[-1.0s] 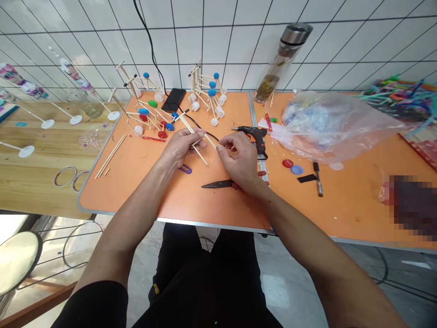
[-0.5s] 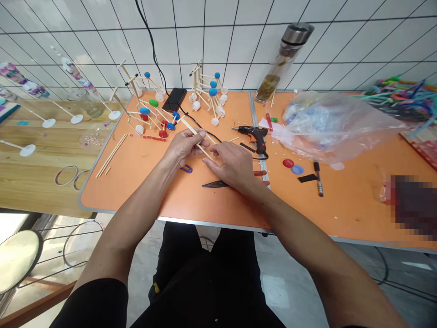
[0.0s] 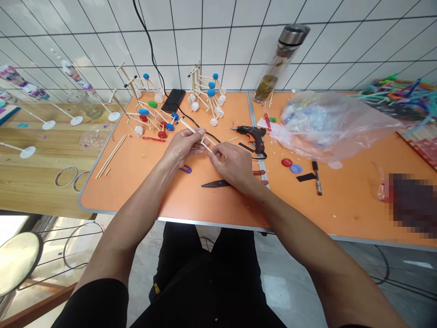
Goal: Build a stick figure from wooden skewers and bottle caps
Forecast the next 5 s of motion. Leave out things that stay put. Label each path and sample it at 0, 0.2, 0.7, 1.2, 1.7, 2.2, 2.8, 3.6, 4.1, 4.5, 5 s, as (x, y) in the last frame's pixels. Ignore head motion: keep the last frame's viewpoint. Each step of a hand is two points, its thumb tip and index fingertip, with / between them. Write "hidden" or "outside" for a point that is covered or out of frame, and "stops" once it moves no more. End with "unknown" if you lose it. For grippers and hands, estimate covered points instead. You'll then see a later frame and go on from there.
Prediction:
wooden skewer stick figure frame: (201, 139) (201, 137) (203, 137) (200, 134) (199, 134) (204, 139) (209, 149) (209, 148) (212, 145) (219, 138) (218, 138)
left hand: (210, 129)/(205, 135) (210, 128)/(201, 138) (214, 136)/(206, 140) (207, 131)/(203, 134) (205, 130)/(201, 134) (213, 137)/(206, 143) (218, 150)/(208, 154) (218, 149)/(207, 153) (218, 141)/(210, 143) stops
right hand: (212, 152)/(212, 156) (213, 150)/(215, 154) (218, 142)/(221, 147) (236, 124)/(228, 137) (230, 129)/(225, 141) (221, 133)/(224, 144) (215, 149)/(219, 153) (214, 150)/(218, 154) (214, 147)/(220, 152) (221, 142)/(226, 145) (220, 141)/(225, 145)

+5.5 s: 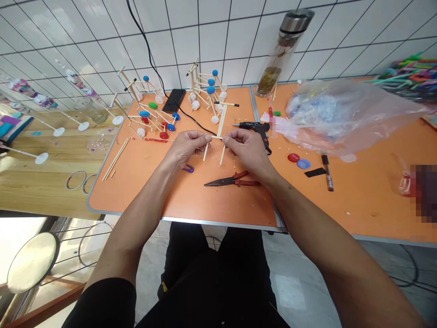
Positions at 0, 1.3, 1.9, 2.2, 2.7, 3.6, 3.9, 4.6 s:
wooden skewer stick figure frame: (218, 136) (210, 149) (201, 139) (198, 134) stops
black hot glue gun: (259, 128) (259, 128) (259, 128) (257, 127) (257, 127) (253, 111) (246, 114) (226, 133)
left hand: (218, 138)/(209, 142) (220, 144)/(209, 147) (208, 133)/(197, 137) (201, 127)/(192, 133) (202, 125)/(192, 132) stops
right hand: (222, 140)/(226, 144) (215, 152)/(219, 156) (243, 128)/(244, 131) (260, 136)/(263, 130) (253, 138)/(262, 125) (246, 123)/(257, 124) (243, 115)/(248, 127) (218, 142)/(223, 140)

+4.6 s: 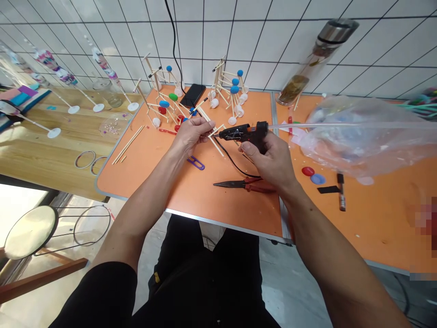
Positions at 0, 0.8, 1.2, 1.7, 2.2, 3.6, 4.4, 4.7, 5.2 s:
black hot glue gun: (249, 134) (247, 135) (247, 134) (247, 134) (248, 134) (247, 134) (247, 135) (246, 136) (272, 121)
right hand: (238, 142)/(241, 141) (236, 143)/(239, 136) (236, 143)/(238, 135) (237, 142)/(238, 135) (237, 142)/(238, 136) (237, 142)/(238, 136) (236, 142)/(238, 135) (233, 144)/(237, 138) (258, 131)/(260, 130)

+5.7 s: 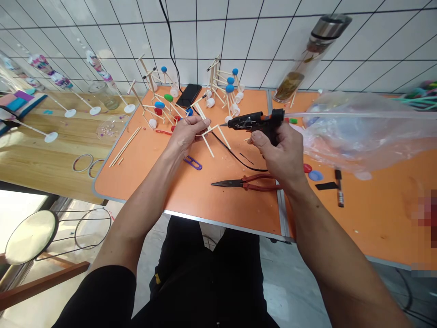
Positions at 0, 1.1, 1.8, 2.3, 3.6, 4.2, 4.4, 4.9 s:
black hot glue gun: (261, 123) (271, 116) (269, 116) (269, 116) (268, 117) stops
left hand: (215, 120)/(205, 126) (217, 118)/(214, 123) (219, 119)/(213, 123) (220, 116)/(210, 123) (220, 116)/(206, 129) (220, 112)/(209, 126) (219, 110)/(210, 124) (218, 108)/(211, 122)
right hand: (250, 132)/(251, 131) (263, 119)/(266, 127) (256, 125)/(263, 130) (256, 125)/(263, 130) (262, 120)/(263, 130) (261, 120)/(262, 130) stops

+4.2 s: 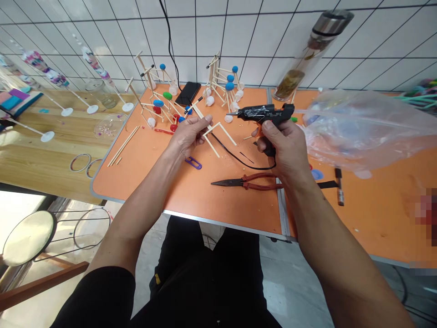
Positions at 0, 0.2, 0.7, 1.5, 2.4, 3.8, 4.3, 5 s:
black hot glue gun: (267, 115) (266, 114) (266, 116) (265, 117) (265, 117) (254, 125) (243, 132) (242, 132)
left hand: (220, 111)/(208, 124) (219, 108)/(209, 123) (217, 106)/(211, 120) (219, 107)/(212, 122) (219, 107)/(212, 121) (211, 111)/(209, 120) (206, 107)/(209, 114) (211, 112)/(212, 116)
right hand: (261, 118)/(263, 129) (264, 116)/(262, 129) (263, 118)/(260, 130) (262, 120)/(260, 132) (260, 121)/(261, 133) (246, 132)/(250, 135) (232, 140)/(237, 137) (232, 139)/(236, 136)

